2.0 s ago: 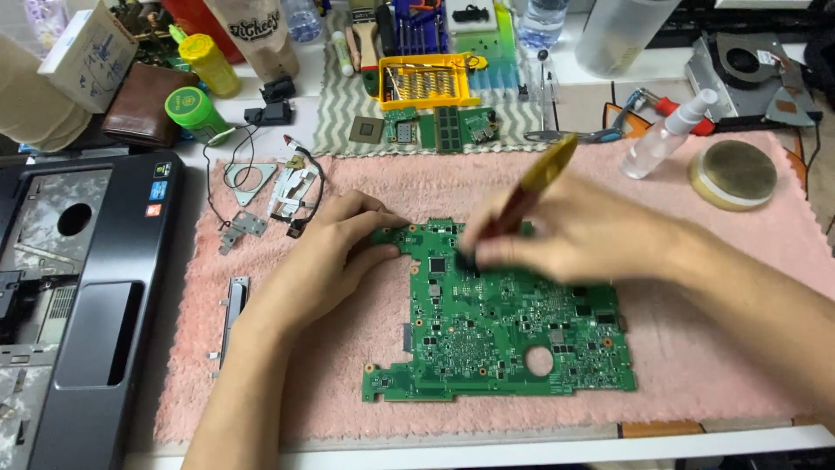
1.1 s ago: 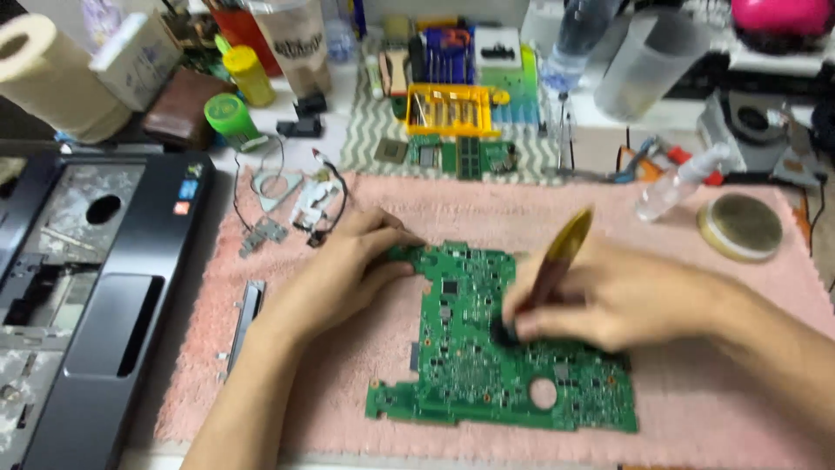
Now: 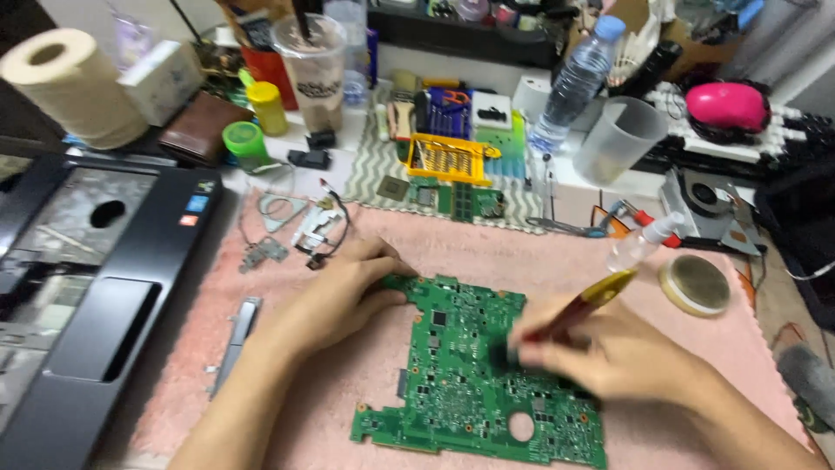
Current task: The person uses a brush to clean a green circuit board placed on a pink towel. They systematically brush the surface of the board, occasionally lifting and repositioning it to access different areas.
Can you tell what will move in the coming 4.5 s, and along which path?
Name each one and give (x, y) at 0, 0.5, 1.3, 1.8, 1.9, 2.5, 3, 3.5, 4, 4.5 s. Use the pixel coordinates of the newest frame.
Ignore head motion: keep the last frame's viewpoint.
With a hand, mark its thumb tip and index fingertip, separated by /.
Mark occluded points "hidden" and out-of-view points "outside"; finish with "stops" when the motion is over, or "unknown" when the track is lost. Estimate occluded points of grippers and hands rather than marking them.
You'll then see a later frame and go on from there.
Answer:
green circuit board: (480, 373) (480, 376) (479, 378) (476, 383) (471, 357) (479, 358) (470, 369) (472, 375) (478, 365) (481, 371)
brush with red and yellow handle: (564, 320) (502, 321) (460, 296) (454, 335) (425, 394) outside (452, 390) (456, 326) (453, 440) (501, 317)
right hand: (523, 340)/(512, 340) (468, 352)/(464, 346) (424, 342)/(419, 338) (406, 397)/(400, 388) (396, 414)/(386, 395) outside/(400, 461) (427, 409)/(416, 400) (429, 367)/(420, 367) (444, 418)/(440, 415) (462, 370)/(455, 367)

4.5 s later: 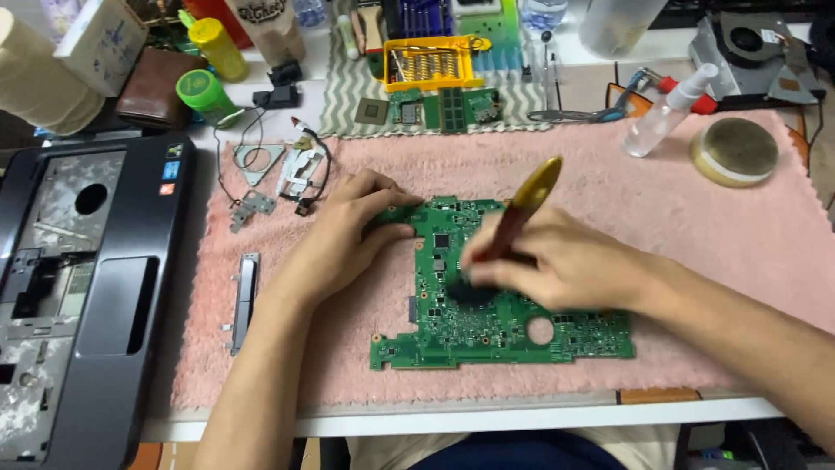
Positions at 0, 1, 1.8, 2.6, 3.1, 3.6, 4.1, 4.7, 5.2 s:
brush with red and yellow handle: (509, 228) (566, 270) (601, 216) (582, 151) (704, 173) (713, 162) (682, 168) (698, 175) (608, 241)
left hand: (413, 230)/(419, 203) (413, 235)/(413, 204) (417, 234)/(420, 202) (415, 233)/(421, 201) (414, 227)/(424, 195) (403, 228)/(417, 193) (403, 229)/(416, 196) (409, 235)/(421, 193) (486, 380)/(474, 194)
right hand: (473, 290)/(467, 288) (513, 310)/(499, 307) (531, 279)/(516, 281) (530, 197)/(520, 189) (626, 191)/(614, 178) (644, 177)/(628, 164) (609, 206)/(596, 196) (610, 201)/(606, 194) (556, 261)/(545, 262)

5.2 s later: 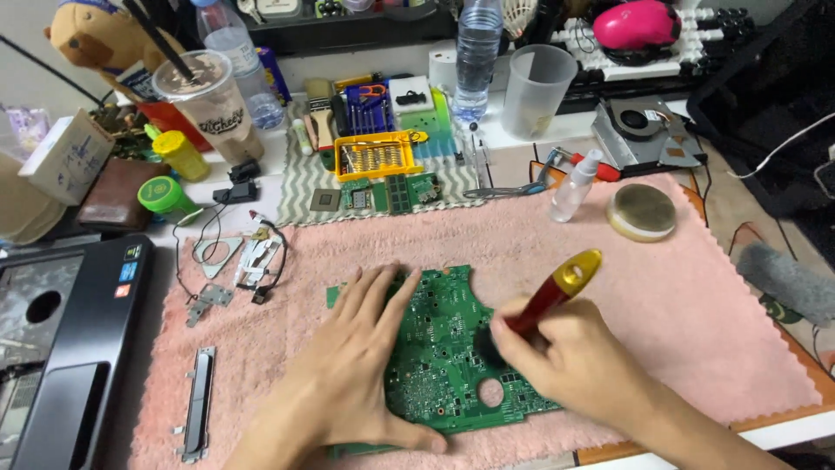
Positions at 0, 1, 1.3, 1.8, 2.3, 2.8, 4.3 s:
brush with red and yellow handle: (539, 304) (526, 333) (553, 339) (499, 307) (535, 267) (528, 268) (530, 348)
left hand: (445, 455)/(416, 271) (445, 448)/(419, 273) (439, 450)/(408, 269) (440, 444)/(422, 271) (436, 446)/(419, 274) (440, 446)/(423, 273) (474, 438)/(457, 272)
right hand: (497, 327)/(489, 328) (486, 341)/(490, 360) (507, 353)/(496, 340) (474, 322)/(459, 323) (492, 310)/(478, 305) (501, 307)/(490, 307) (497, 362)/(505, 374)

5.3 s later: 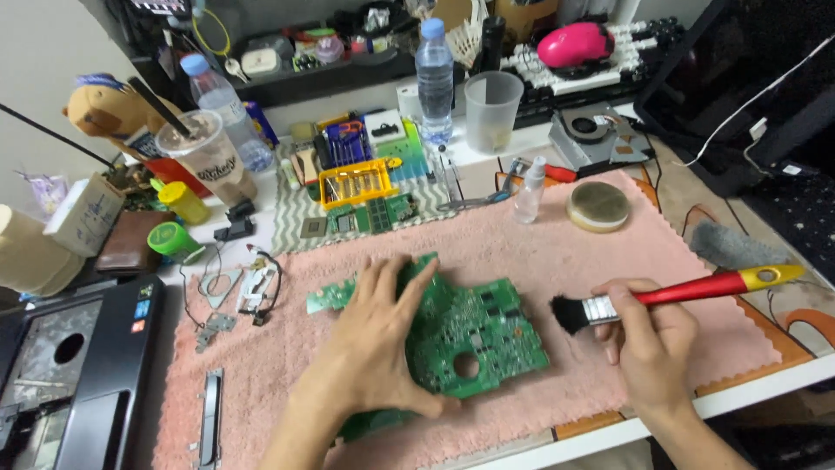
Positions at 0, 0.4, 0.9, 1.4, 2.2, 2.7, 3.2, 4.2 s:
brush with red and yellow handle: (676, 294) (596, 326) (630, 314) (582, 314) (533, 340) (516, 330) (547, 310) (611, 300)
right hand: (613, 291)/(592, 301) (530, 336)/(521, 330) (545, 333)/(538, 335) (530, 333)/(523, 339) (487, 338)/(485, 344) (488, 329)/(491, 336) (482, 329)/(485, 333) (547, 314)/(541, 315)

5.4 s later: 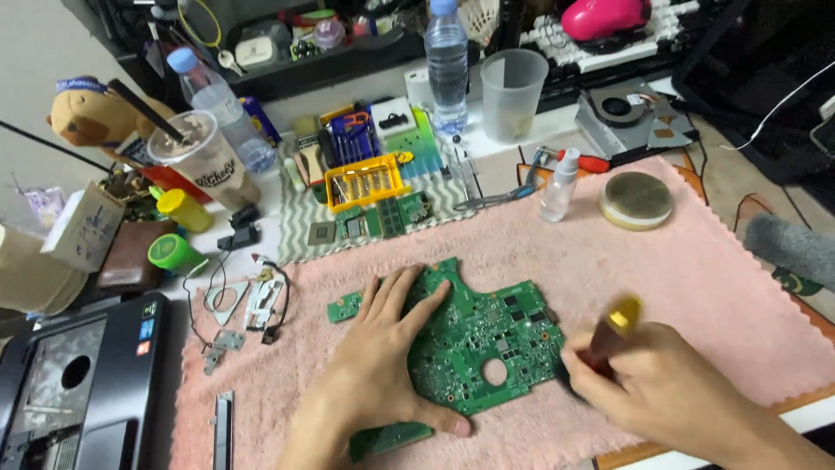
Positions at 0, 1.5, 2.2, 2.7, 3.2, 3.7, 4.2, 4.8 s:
brush with red and yellow handle: (600, 346) (560, 271) (551, 254) (535, 295) (572, 318) (569, 276) (608, 335) (767, 303)
right hand: (570, 358)/(573, 370) (506, 292)/(501, 300) (490, 289)/(483, 267) (515, 335)/(501, 331) (532, 359)/(514, 356) (533, 317)/(518, 313) (555, 346)/(538, 325) (678, 331)/(652, 318)

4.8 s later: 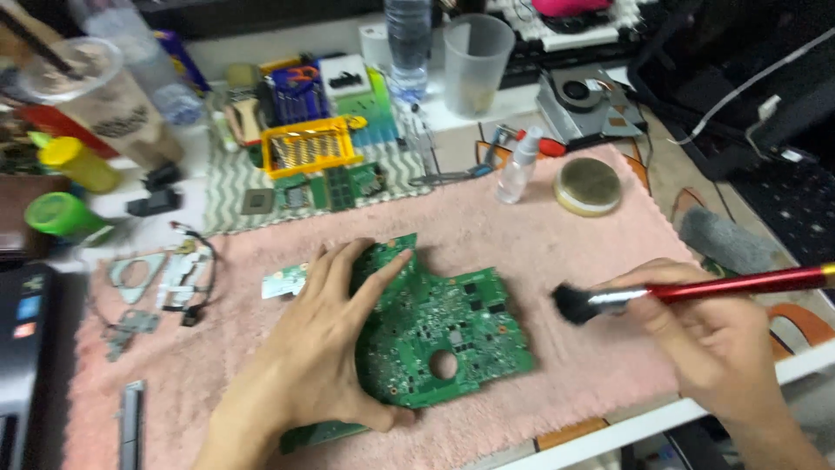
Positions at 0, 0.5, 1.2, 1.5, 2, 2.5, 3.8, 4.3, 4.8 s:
green circuit board: (397, 329) (382, 316) (383, 313) (411, 325) (403, 329) (402, 331) (401, 328) stops
brush with red and yellow handle: (698, 289) (677, 273) (665, 274) (670, 273) (600, 313) (572, 310) (579, 254) (600, 234) (419, 344)
left hand: (408, 429)/(404, 252) (405, 418)/(365, 223) (413, 416)/(365, 220) (464, 404)/(374, 235) outside/(290, 285) outside/(291, 317) outside/(300, 332) outside/(301, 330) outside/(299, 327)
right hand: (617, 314)/(595, 301) (624, 277)/(602, 268) (608, 284)/(587, 275) (617, 276)/(597, 270) (535, 329)/(525, 322) (484, 352)/(482, 336) (502, 288)/(527, 322) (530, 263)/(527, 255) (382, 370)/(376, 360)

